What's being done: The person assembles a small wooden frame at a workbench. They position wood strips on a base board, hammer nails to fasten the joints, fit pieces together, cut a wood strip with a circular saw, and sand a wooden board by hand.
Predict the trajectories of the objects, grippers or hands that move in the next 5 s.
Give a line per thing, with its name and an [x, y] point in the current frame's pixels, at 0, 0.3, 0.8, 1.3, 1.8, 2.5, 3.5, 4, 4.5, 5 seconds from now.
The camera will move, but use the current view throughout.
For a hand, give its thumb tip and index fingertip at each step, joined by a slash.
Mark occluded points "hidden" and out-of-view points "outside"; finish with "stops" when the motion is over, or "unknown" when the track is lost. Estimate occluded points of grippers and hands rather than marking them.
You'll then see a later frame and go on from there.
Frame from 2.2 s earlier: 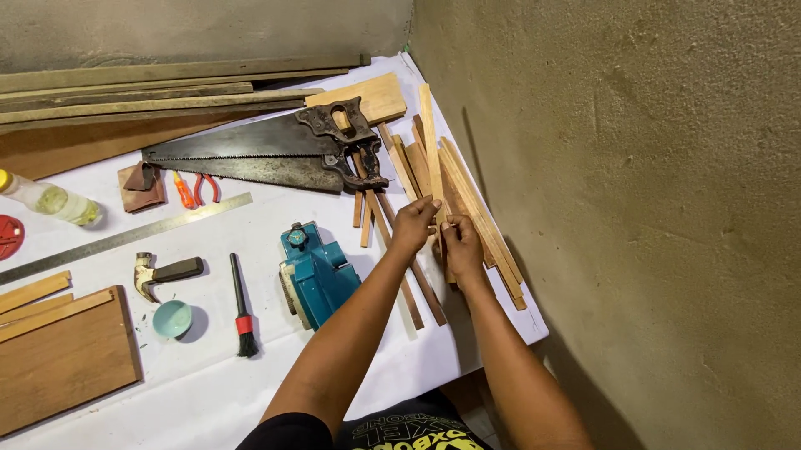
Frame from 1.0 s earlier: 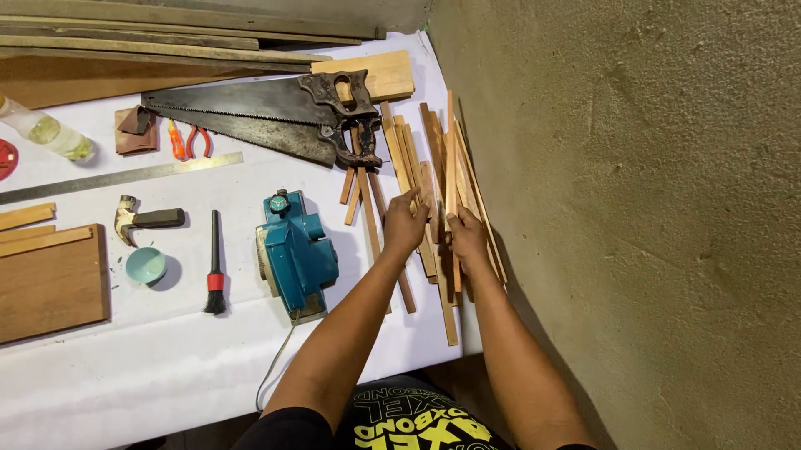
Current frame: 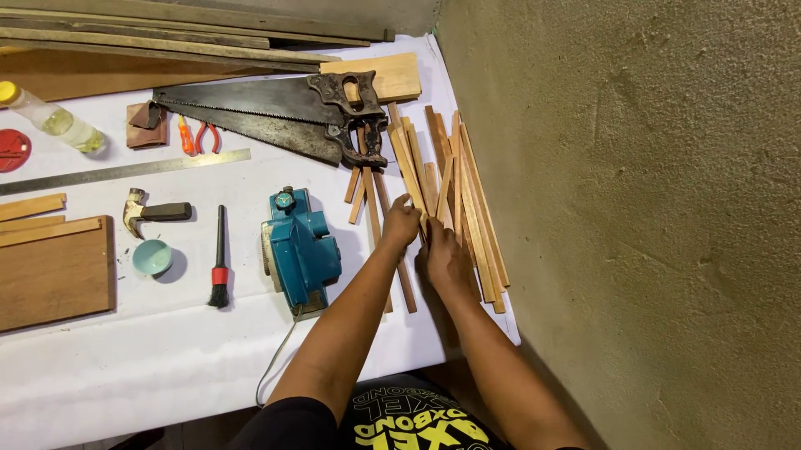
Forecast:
pale thin wood strip: [408, 167] [413, 165] [416, 160] [419, 168] [429, 171] [430, 143] [200, 211] [94, 251] outside outside
long yellowish wood strip: [444, 190] [452, 179] [448, 166] [458, 189] stops
left hand: [417, 210]/[406, 193] [434, 206]/[431, 197] [450, 197]/[446, 181] [430, 205]/[419, 190] [436, 210]/[424, 191] [433, 196]/[430, 186] [217, 224]/[211, 204] [110, 264]/[95, 243] outside outside
right hand: [427, 244]/[432, 217] [448, 236]/[449, 230] [460, 222]/[448, 223] [447, 227]/[453, 208] [428, 229]/[447, 213] [436, 223]/[454, 202] [271, 225]/[275, 199] [164, 250]/[154, 231] [32, 289]/[23, 273] outside

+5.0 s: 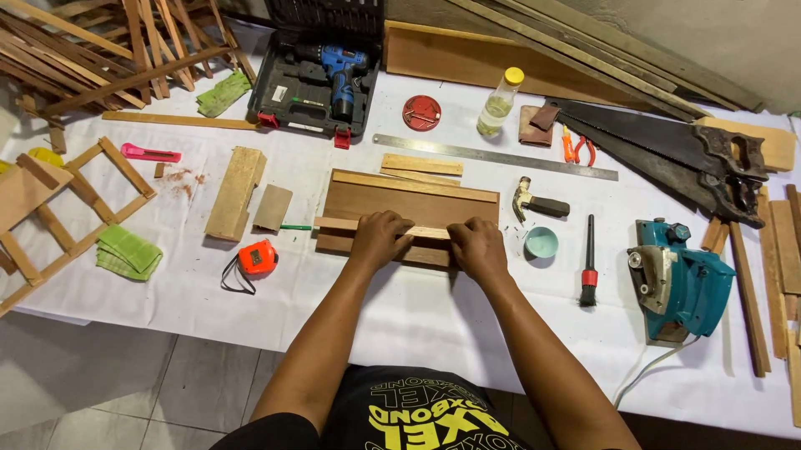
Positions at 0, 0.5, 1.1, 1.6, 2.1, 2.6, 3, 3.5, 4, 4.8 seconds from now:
pale thin wood strip: [400, 230] [363, 212] [221, 174] [213, 193] [217, 192] [181, 190] [146, 186] [153, 185] stops
grooved wooden block: [235, 194] [235, 194] [235, 194] [235, 194] [231, 185] [192, 182] [158, 179] stops
orange tape measure: [258, 259] [258, 259] [258, 259] [258, 259] [258, 259] [258, 259] [258, 259] [271, 243] [282, 193] [288, 168]
left hand: [412, 237]/[410, 224] [370, 221]/[368, 207] [230, 183]/[228, 170] [228, 186]/[219, 176] [219, 181]/[214, 163] [186, 182]/[174, 168] [170, 175]/[150, 151] [240, 260]/[244, 221] [249, 206]/[250, 180] [218, 167]/[216, 141]
right hand: [454, 236]/[450, 229] [406, 219]/[404, 208] [253, 164]/[246, 154] [228, 166]/[218, 146] [221, 173]/[237, 152] [172, 170]/[180, 151] [192, 174]/[193, 154] [255, 225]/[260, 221] [263, 185]/[273, 176] [229, 170]/[233, 155]

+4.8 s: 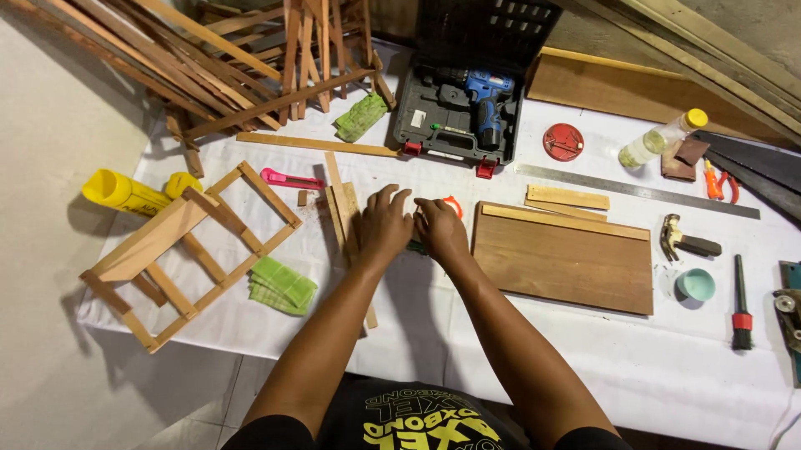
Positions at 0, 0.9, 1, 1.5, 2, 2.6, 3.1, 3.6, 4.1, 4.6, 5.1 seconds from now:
teal electric planer: [791, 323] [791, 323] [791, 323] [791, 323] [791, 323] [791, 323] [800, 317] [797, 322] [799, 308] [701, 280] [608, 265]
pale thin wood strip: [349, 238] [379, 258] [383, 258] [378, 270] stops
grooved wooden block: [345, 225] [365, 244] [371, 248] [365, 251] stops
left hand: [411, 216]/[407, 187] [377, 256]/[353, 254] [381, 260]/[357, 259] [478, 248]/[474, 233] [621, 258]/[631, 238] outside outside outside outside outside [672, 293]/[697, 263]
right hand: [416, 217]/[417, 200] [390, 260]/[385, 238] [395, 263]/[390, 240] [483, 260]/[482, 235] [625, 267]/[640, 247] outside outside outside outside outside [700, 325]/[720, 276]

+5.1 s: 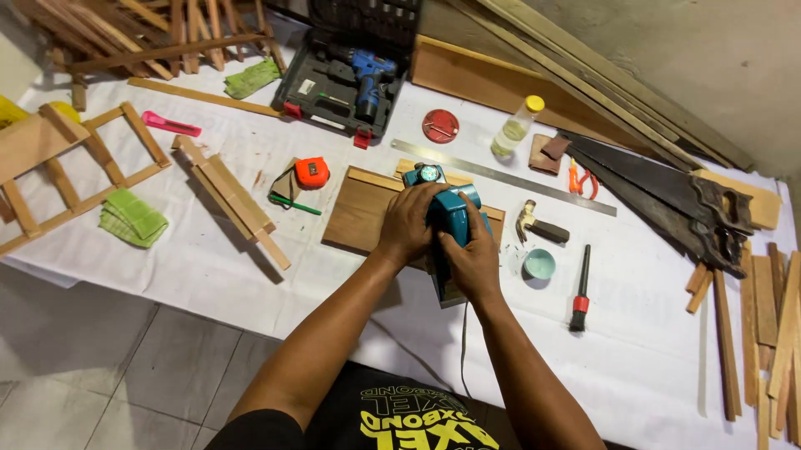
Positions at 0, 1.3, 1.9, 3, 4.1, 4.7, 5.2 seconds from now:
teal electric planer: [451, 225] [259, 216] [246, 193] [247, 189] [256, 204] [232, 172] [261, 207]
left hand: [435, 214]/[444, 180] [219, 211]/[204, 182] [207, 191]/[188, 157] [207, 192]/[192, 155] [225, 207]/[204, 171] [197, 167]/[175, 136] [219, 205]/[207, 173]
right hand: [442, 235]/[460, 192] [221, 226]/[217, 181] [199, 197]/[196, 156] [203, 192]/[197, 151] [217, 211]/[213, 168] [184, 174]/[179, 132] [212, 213]/[209, 170]

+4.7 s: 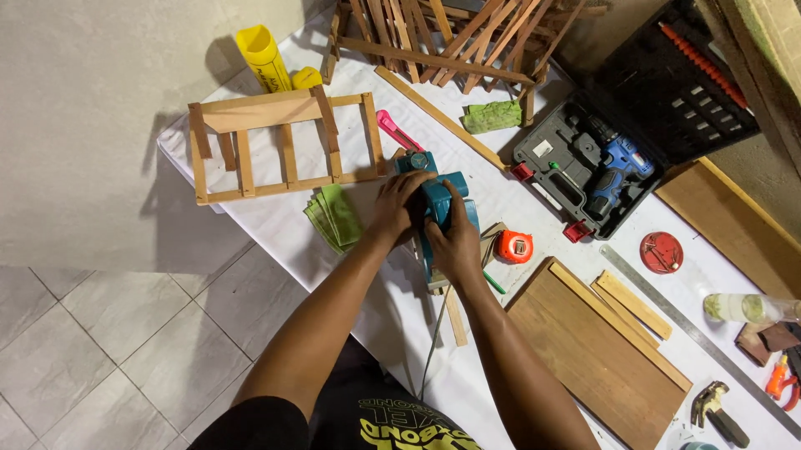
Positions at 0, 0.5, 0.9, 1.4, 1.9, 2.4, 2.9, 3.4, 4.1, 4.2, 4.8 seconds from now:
teal electric planer: [438, 210] [454, 273] [460, 316] [452, 288] [443, 238] [439, 206] [461, 276] [457, 310] [443, 237] [441, 221] [446, 208]
left hand: [428, 206]/[431, 173] [438, 264]/[452, 235] [446, 307]/[457, 277] [435, 285]/[449, 255] [427, 237]/[441, 204] [425, 199]/[436, 169] [445, 270]/[456, 236] [441, 301]/[453, 271] [429, 237]/[441, 204] [426, 221]/[441, 189] [430, 205]/[442, 173]
right hand: [430, 223]/[449, 181] [449, 291]/[469, 246] [457, 336]/[475, 288] [449, 311]/[466, 266] [439, 256]/[457, 213] [432, 218]/[451, 177] [453, 293]/[474, 248] [452, 331]/[470, 285] [440, 257]/[459, 213] [438, 242]/[457, 198] [438, 226]/[459, 180]

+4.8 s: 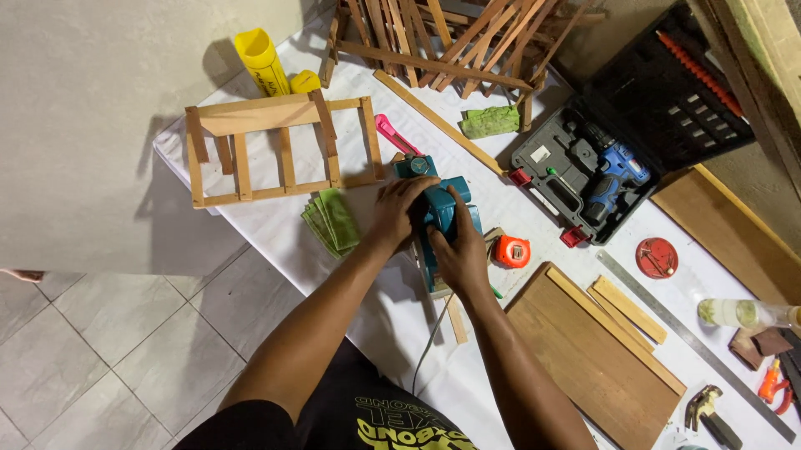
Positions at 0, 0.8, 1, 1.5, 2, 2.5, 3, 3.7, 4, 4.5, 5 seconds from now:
teal electric planer: [441, 214] [462, 317] [459, 305] [434, 231] [435, 211] [536, 349] outside outside outside outside outside
left hand: [425, 210]/[436, 179] [442, 306]/[457, 277] [436, 297]/[454, 268] [417, 230]/[433, 200] [419, 205]/[436, 178] [513, 325]/[531, 295] outside outside outside outside outside
right hand: [432, 231]/[453, 186] [455, 337]/[473, 291] [450, 325]/[471, 278] [427, 253]/[448, 208] [429, 229]/[451, 186] [519, 364]/[548, 312] outside outside outside outside outside

